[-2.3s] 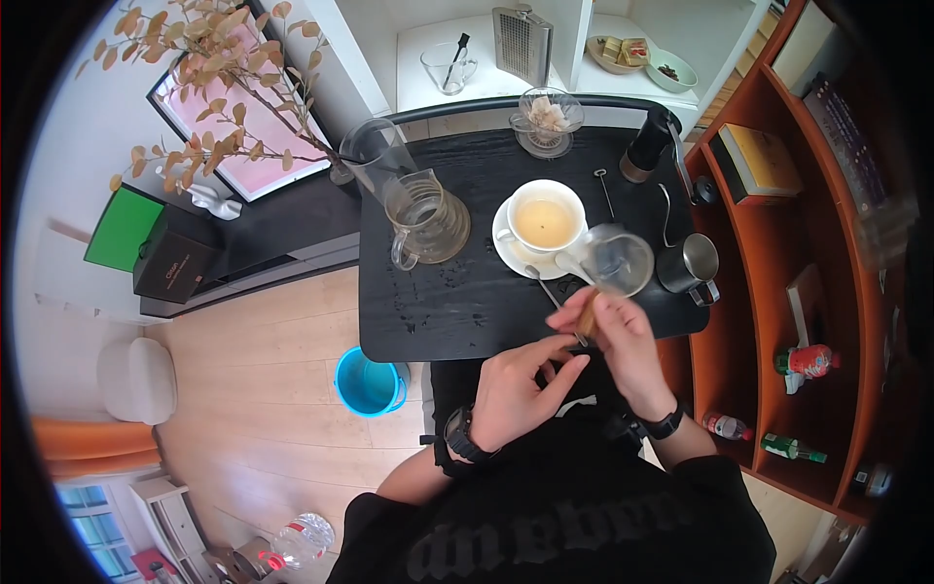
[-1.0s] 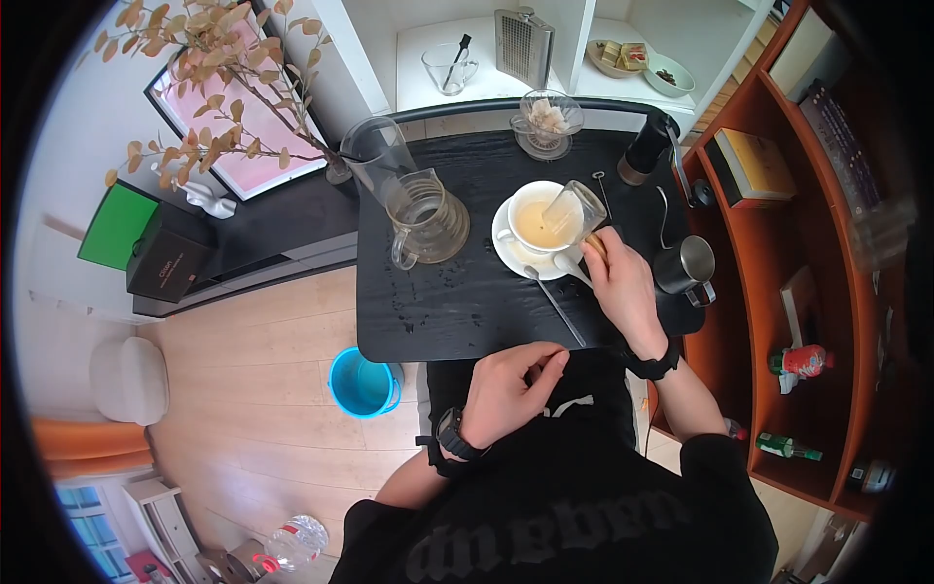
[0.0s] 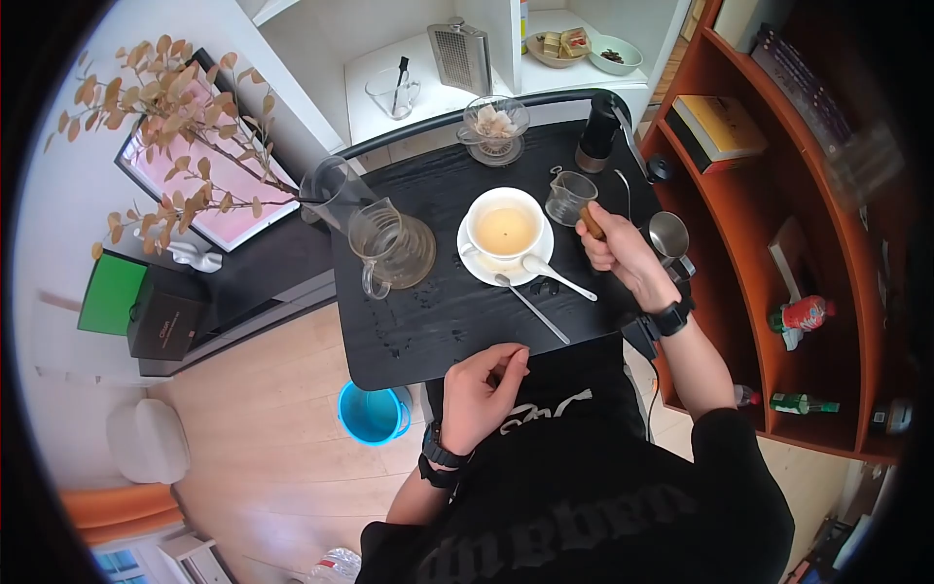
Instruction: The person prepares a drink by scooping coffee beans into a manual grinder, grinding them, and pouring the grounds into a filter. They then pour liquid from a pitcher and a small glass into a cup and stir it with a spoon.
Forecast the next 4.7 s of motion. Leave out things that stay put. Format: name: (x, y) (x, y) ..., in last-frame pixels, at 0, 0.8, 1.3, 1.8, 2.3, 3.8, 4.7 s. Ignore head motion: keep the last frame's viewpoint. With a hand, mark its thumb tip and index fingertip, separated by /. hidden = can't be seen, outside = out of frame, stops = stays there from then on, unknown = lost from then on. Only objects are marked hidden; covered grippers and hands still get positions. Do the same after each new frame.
small glass cup with wooden handle: (572, 200) (549, 188) stops
ribbed glass pitcher: (393, 248) (393, 248) (393, 248) (393, 254) (353, 284) (395, 250) (396, 251)
left hand: (522, 355)/(522, 351) (514, 359)/(514, 355) (388, 311)/(372, 300) (364, 267)/(382, 291) (333, 323)/(344, 352) (373, 272)/(378, 299) (349, 362)/(350, 361)
right hand: (594, 200)/(582, 232) (563, 213)/(580, 206) (600, 310)/(593, 304) (597, 322)/(586, 318) (590, 326)/(583, 321) (590, 339)/(581, 334) (590, 244)/(590, 224)

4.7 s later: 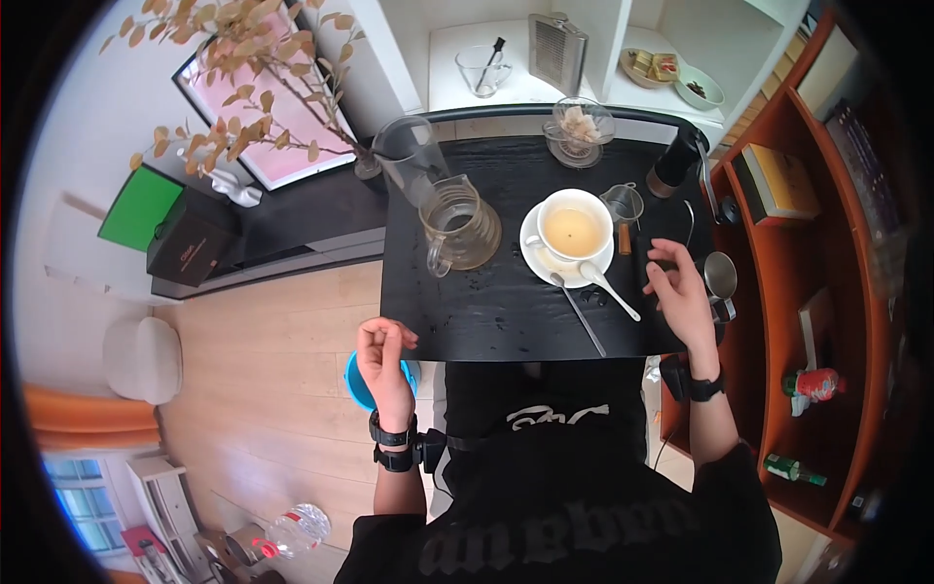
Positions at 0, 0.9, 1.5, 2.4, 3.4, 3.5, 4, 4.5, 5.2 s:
small glass cup with wooden handle: (622, 206) (633, 188) (625, 206) stops
long metal spoon: (578, 312) (578, 312) (578, 312) (580, 313) (588, 306) (622, 289) (652, 281) (690, 294) (739, 317)
black coffee grinder body: (674, 164) (674, 164) (674, 164) (674, 164) (674, 164) (674, 164) (674, 164) (674, 164) (694, 145)
left hand: (391, 327)/(393, 326) (400, 383)/(403, 384) (509, 379)/(501, 384) (583, 310)/(565, 320) (594, 329)/(592, 322) (599, 334)/(597, 324) (609, 297)/(600, 288) (679, 173)/(676, 120) (715, 158)/(702, 115)
right hand: (652, 266)/(654, 247) (645, 227)/(645, 219) (633, 227)/(630, 237) (652, 259)/(655, 262) (613, 336)/(600, 334) (631, 324)/(615, 322) (671, 305)/(651, 325) (706, 326)/(688, 333) (749, 352)/(734, 353)

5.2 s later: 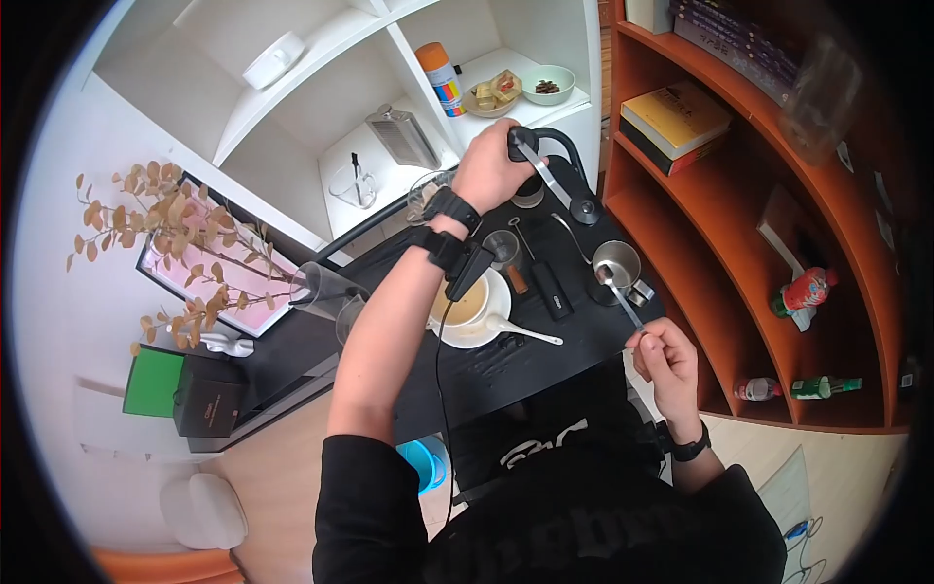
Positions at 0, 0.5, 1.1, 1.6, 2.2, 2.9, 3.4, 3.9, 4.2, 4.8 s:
long metal spoon: (626, 305) (578, 313) (407, 409) (399, 395) (459, 305) (374, 420) (423, 370) (436, 379) (439, 378) (454, 365)
black coffee grinder body: (522, 164) (350, 343) (413, 405) (412, 390) (411, 390) (396, 389) (396, 389) (396, 389) (396, 389) (415, 395)
grinder lid with crank handle: (549, 177) (397, 398) (439, 416) (438, 400) (487, 308) (409, 444) (327, 415) (363, 389) (367, 392) (371, 400)
left hand: (545, 163)/(516, 130) (393, 340)/(347, 299) (434, 397)/(393, 382) (432, 378)/(402, 367) (435, 380)/(394, 364) (411, 452)/(418, 433) (331, 420)/(341, 423) (370, 392)/(359, 389) (373, 394)/(354, 390) (445, 396)/(413, 375)
right hand: (645, 337)/(631, 345) (607, 351)/(596, 362) (447, 415)/(454, 434) (439, 399)/(448, 419) (501, 323)/(501, 344) (426, 429)/(436, 445) (473, 381)/(468, 398) (484, 389)/(490, 407) (484, 386)/(491, 404) (506, 375)/(491, 372)

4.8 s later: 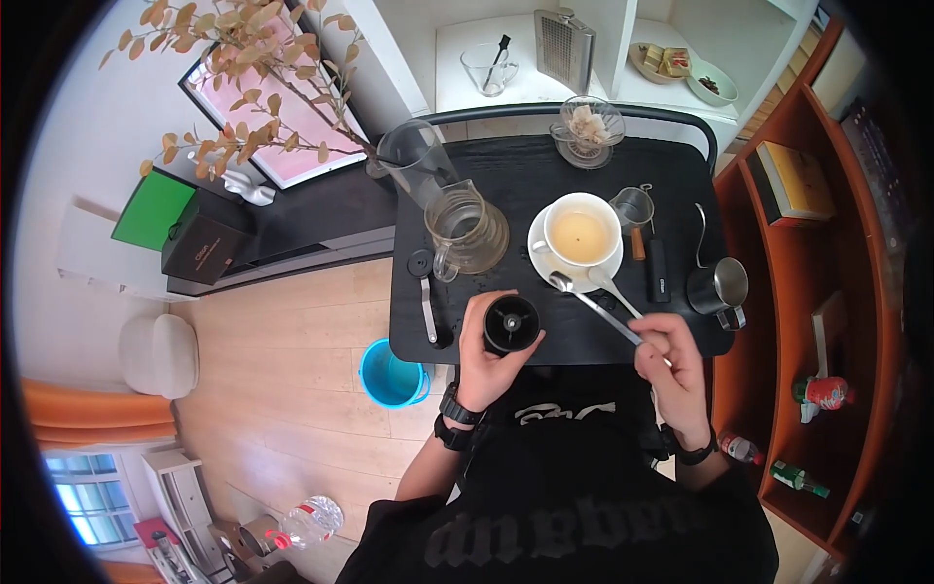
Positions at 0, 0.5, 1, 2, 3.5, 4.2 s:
long metal spoon: (604, 315) (635, 386) (589, 382) (588, 328) (411, 411) (392, 390)
black coffee grinder body: (511, 324) (516, 363) (518, 385) (485, 351) (516, 323) (516, 323)
clear dripper with paper filter: (588, 128) (588, 128) (588, 128) (588, 128) (586, 129) (531, 107)
left hand: (536, 335)/(511, 299) (525, 377)/(505, 332) (520, 410)/(505, 352) (510, 363)/(483, 329) (382, 408)/(446, 400) (365, 389)/(416, 377)
right hand: (642, 346)/(629, 337) (689, 404)/(665, 410) (628, 384)/(610, 393) (653, 340)/(617, 340) (583, 149)/(587, 85) (533, 146)/(511, 59)

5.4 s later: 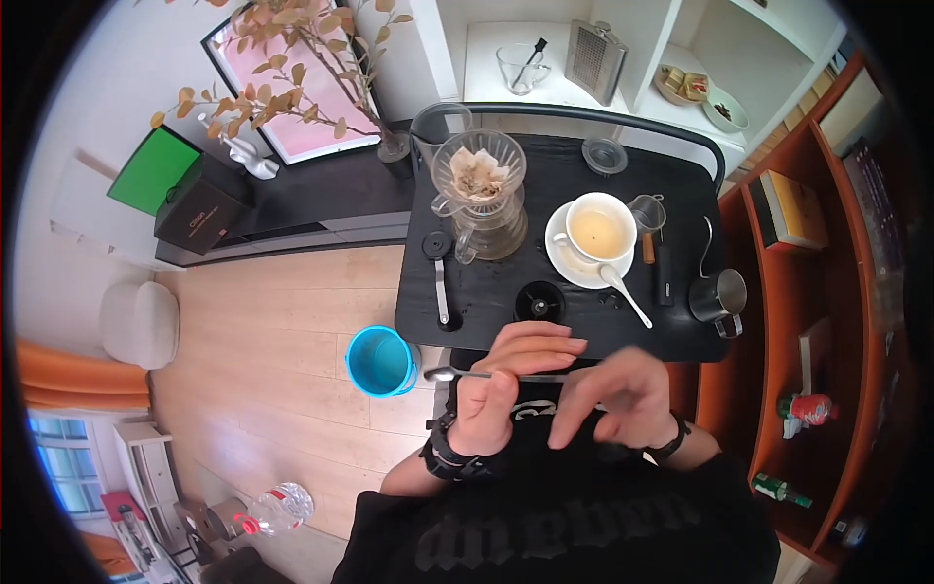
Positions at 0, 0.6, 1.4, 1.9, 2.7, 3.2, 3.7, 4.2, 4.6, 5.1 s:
long metal spoon: (518, 377) (600, 322) (612, 332) (546, 192) (579, 349) (600, 180) (578, 234) (614, 323) (614, 327) (588, 323)
black coffee grinder body: (540, 304) (540, 304) (544, 340) (495, 327) (536, 358) (488, 332) (490, 335) (513, 345) (518, 345) (520, 339)
left hand: (499, 376)/(565, 359) (527, 413)/(547, 353) (550, 351)/(538, 303) (532, 345)/(497, 297) (537, 371)/(531, 318) (526, 352)/(494, 306) (526, 355)/(493, 307) (532, 361)/(513, 315) (531, 357)/(517, 314) (535, 354)/(516, 308)
right hand: (592, 438)/(567, 368) (693, 345)/(643, 338) (659, 327)/(641, 340) (588, 217)/(572, 198) (598, 352)/(591, 351) (659, 209)/(613, 201) (643, 260)/(602, 255) (675, 327)/(631, 335) (676, 338)/(640, 348) (648, 297)/(617, 321)

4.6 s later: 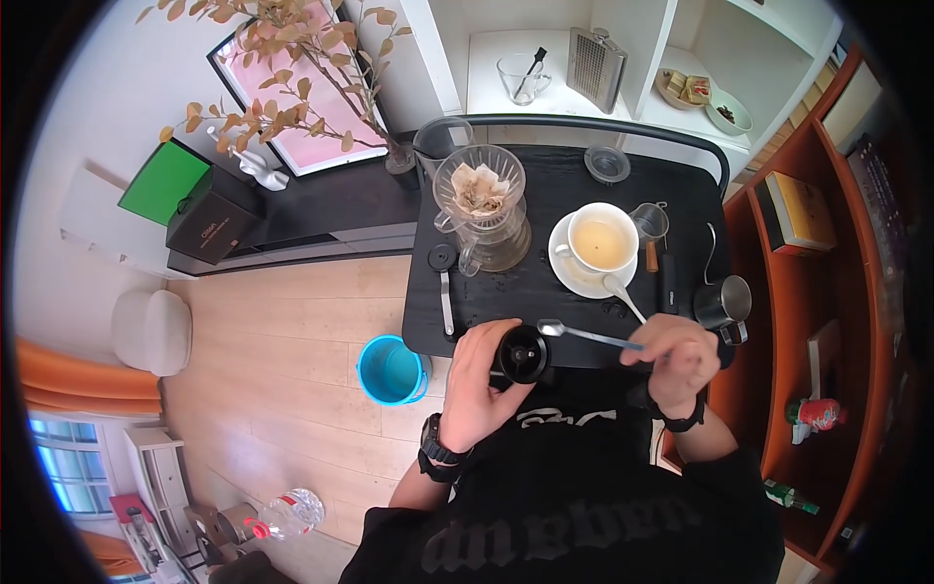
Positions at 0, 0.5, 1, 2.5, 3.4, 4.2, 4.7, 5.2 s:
long metal spoon: (607, 340) (583, 335) (536, 212) (656, 299) (648, 299) stops
black coffee grinder body: (520, 356) (521, 350) (499, 319) (514, 308) (515, 301) stops
grinder lid with crank handle: (445, 295) (445, 295) (445, 295) (445, 295) (445, 295) (436, 295) (404, 334) (623, 326)
left hand: (531, 368)/(516, 326) (535, 364)/(516, 321) (535, 335)/(503, 294) (537, 332)/(496, 284) (466, 314)/(450, 294) (439, 311)/(433, 329) (427, 361)/(447, 378) (515, 367)/(526, 382)
right hand: (670, 350)/(635, 359) (643, 309)/(613, 333) (595, 222)/(566, 217) (672, 317)/(669, 307) (666, 324)/(672, 316) (676, 326)/(678, 320) (588, 360)/(580, 341) (626, 318)/(611, 353)

